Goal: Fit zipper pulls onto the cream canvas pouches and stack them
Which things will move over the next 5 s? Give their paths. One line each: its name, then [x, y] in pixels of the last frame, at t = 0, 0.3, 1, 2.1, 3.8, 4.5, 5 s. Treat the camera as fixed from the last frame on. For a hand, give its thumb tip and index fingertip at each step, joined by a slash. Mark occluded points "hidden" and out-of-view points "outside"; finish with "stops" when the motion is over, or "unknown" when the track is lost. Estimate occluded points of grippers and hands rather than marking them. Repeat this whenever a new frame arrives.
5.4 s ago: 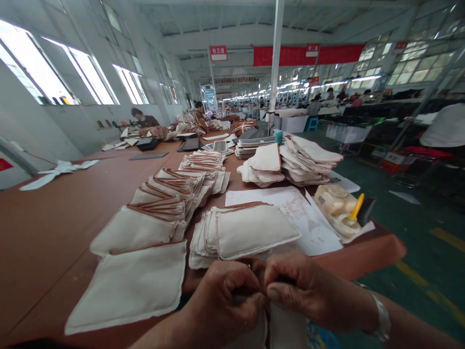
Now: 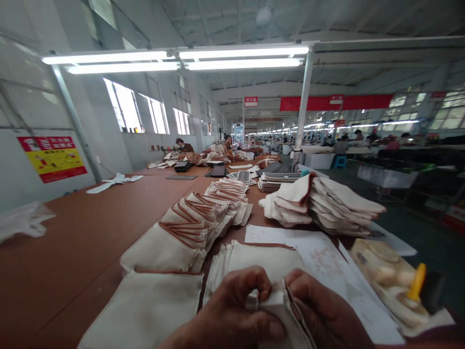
cream canvas pouch with brown zipper: [282, 318] [285, 343] outside outside outside outside outside
left hand: [282, 337]/[264, 302] outside/[275, 336] [301, 348]/[293, 348] [298, 346]/outside [291, 324]/outside outside [285, 330]/outside
right hand: [295, 307]/[293, 318] [300, 326]/[301, 326] [302, 335]/outside [316, 338]/[303, 334] outside outside outside

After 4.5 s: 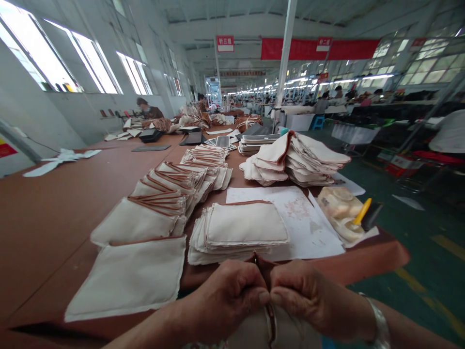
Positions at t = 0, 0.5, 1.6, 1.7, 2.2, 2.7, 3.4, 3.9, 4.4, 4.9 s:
cream canvas pouch with brown zipper: [269, 324] [268, 316] [286, 320] [286, 320] [279, 329] [249, 314] [245, 324] [253, 321] [253, 320] [256, 308]
left hand: [273, 298]/[255, 310] [249, 275]/[237, 298] [259, 315]/[269, 309] [258, 317]/[267, 310] [288, 318]/[256, 312] [235, 333]/[236, 288] [247, 298]/[242, 300] [242, 290]/[250, 300] [255, 289]/[253, 307] [259, 279]/[260, 291]
right hand: [270, 298]/[292, 311] [282, 294]/[293, 309] [286, 282]/[299, 296] [287, 282]/[301, 297] [283, 342]/[284, 307] [278, 331]/[272, 302] [257, 300]/[257, 303] [266, 285]/[255, 288] [264, 276]/[268, 286] [273, 276]/[263, 279]

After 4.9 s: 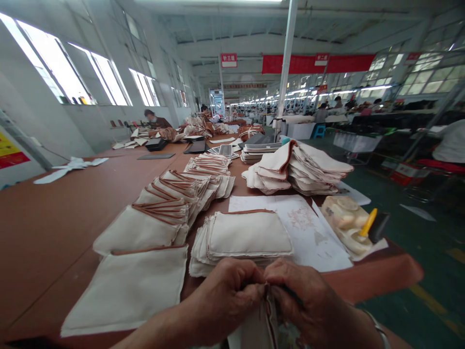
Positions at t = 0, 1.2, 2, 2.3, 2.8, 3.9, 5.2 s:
cream canvas pouch with brown zipper: [262, 324] [273, 330] [270, 335] [267, 339] [274, 344] [273, 336] [283, 338]
left hand: [264, 292]/[265, 305] [262, 292]/[263, 305] [277, 310]/[279, 319] [269, 323]/[273, 323] [279, 310]/[272, 323] [259, 291]/[268, 318] [262, 304]/[278, 308]
right hand: [278, 289]/[268, 292] [273, 295]/[277, 299] [280, 298]/[276, 303] [282, 316]/[282, 333] [297, 307]/[280, 301] [287, 316]/[288, 320] [287, 305]/[286, 316]

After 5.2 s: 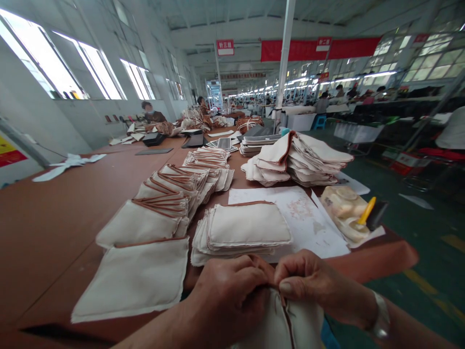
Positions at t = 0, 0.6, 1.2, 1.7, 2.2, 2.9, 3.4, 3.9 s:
cream canvas pouch with brown zipper: [280, 320] [282, 319] [286, 326] [274, 330] [275, 329] [266, 303] [233, 264] [269, 150]
left hand: [259, 290]/[274, 293] [261, 288]/[264, 301] [266, 322]/[270, 321] [273, 292]/[241, 313] [275, 317]/[259, 322] [254, 288]/[243, 302] unknown
right hand: [283, 290]/[282, 300] [284, 297]/[280, 304] [283, 309]/[281, 313] [285, 323]/[286, 323] [282, 315]/[284, 319] [291, 250]/[277, 247] [234, 280]/[242, 279] [277, 168]/[277, 168]

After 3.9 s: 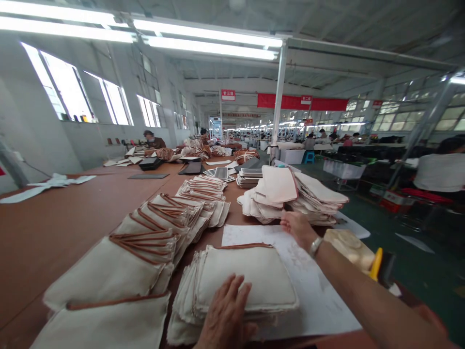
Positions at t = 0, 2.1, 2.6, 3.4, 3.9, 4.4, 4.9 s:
cream canvas pouch with brown zipper: [246, 276] outside outside outside outside outside outside
right hand: [281, 210]/[280, 209] [287, 317]/[279, 295] unknown

